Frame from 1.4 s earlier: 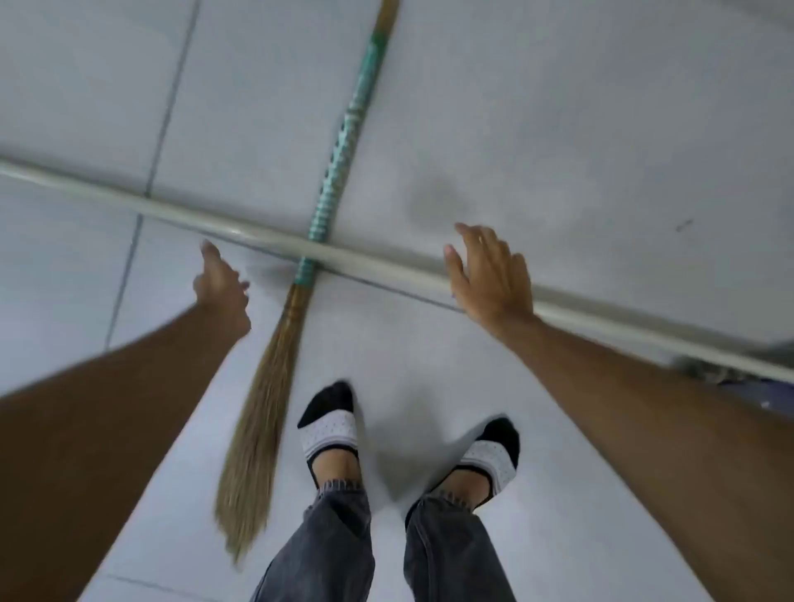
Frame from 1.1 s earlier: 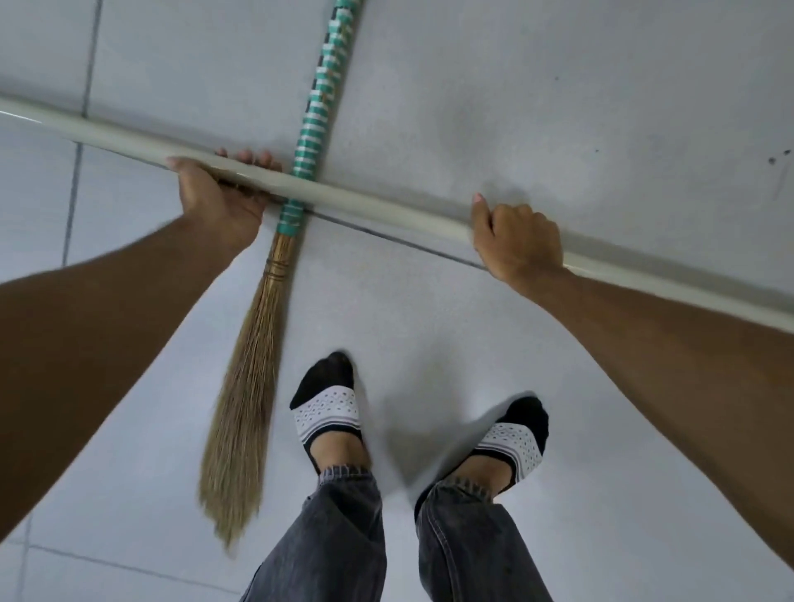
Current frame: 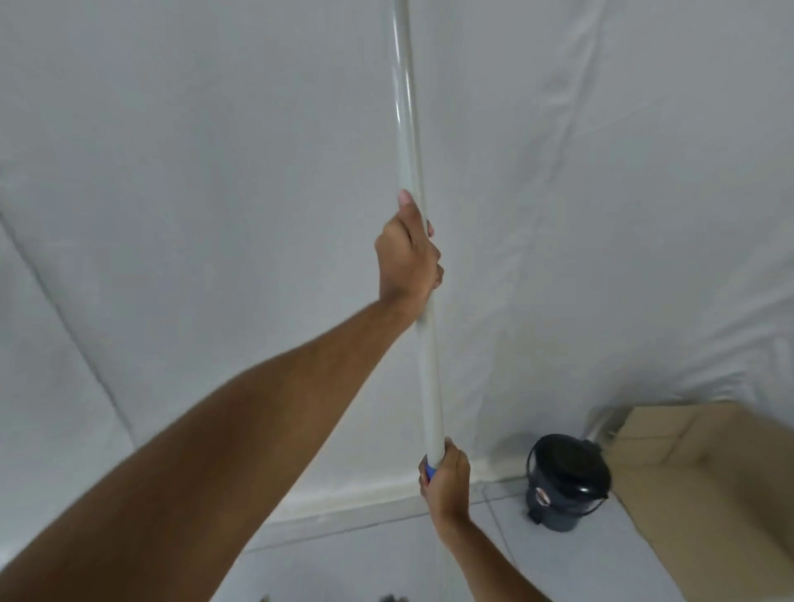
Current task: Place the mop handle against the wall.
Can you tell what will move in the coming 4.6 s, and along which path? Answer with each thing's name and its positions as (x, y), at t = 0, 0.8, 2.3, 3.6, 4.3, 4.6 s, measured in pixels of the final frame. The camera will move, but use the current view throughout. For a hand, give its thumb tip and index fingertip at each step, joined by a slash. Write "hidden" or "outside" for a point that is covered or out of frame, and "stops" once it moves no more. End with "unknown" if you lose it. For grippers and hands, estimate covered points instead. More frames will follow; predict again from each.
white-handled blue flat mop: (424, 329) (760, 361) outside outside (759, 255) (769, 247)
left hand: (404, 190)/(429, 238) outside outside outside (762, 265)/(758, 273) (761, 269)/(747, 275)
right hand: (441, 450)/(433, 452) (690, 448)/(689, 461) outside (770, 329)/(770, 338) (749, 306)/(743, 315) (757, 287)/(746, 286)

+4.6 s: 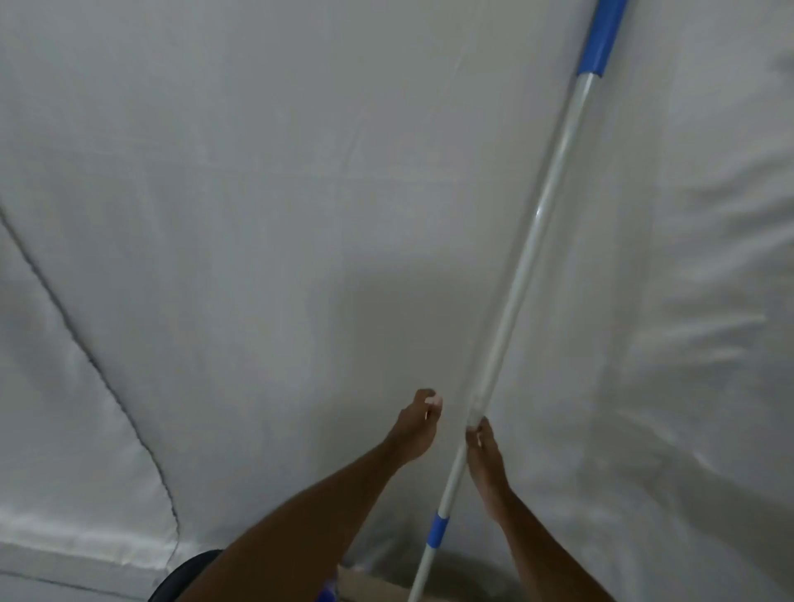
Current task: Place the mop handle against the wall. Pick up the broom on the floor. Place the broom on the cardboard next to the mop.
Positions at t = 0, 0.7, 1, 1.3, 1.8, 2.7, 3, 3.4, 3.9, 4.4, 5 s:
left hand: (438, 399)/(437, 400) outside unknown
right hand: (467, 430)/(474, 421) outside outside unknown

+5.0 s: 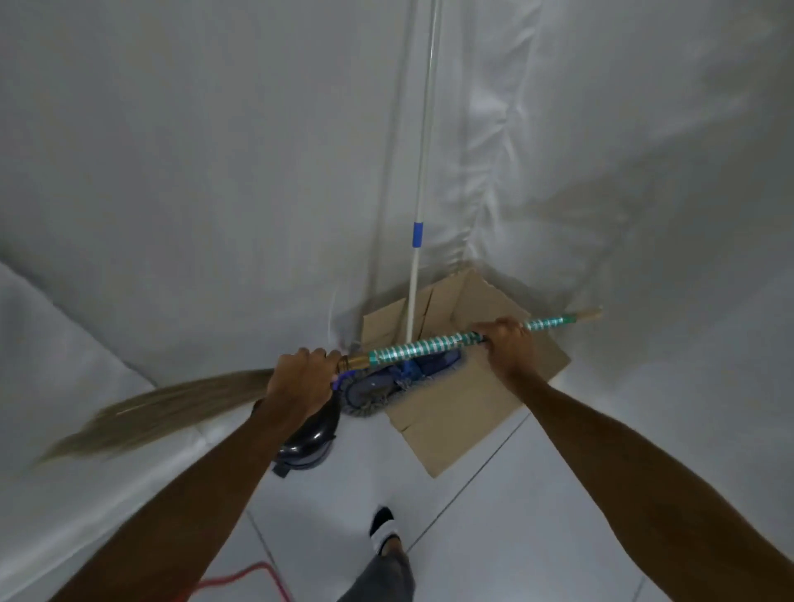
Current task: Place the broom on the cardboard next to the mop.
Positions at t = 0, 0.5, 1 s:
grass broom with green striped handle: (363, 360) (418, 370) (411, 426)
left hand: (327, 380)/(331, 357) (401, 376)/(400, 370) (399, 436)/(398, 434)
right hand: (486, 342)/(471, 327) (486, 344)/(473, 338) (454, 401)/(445, 397)

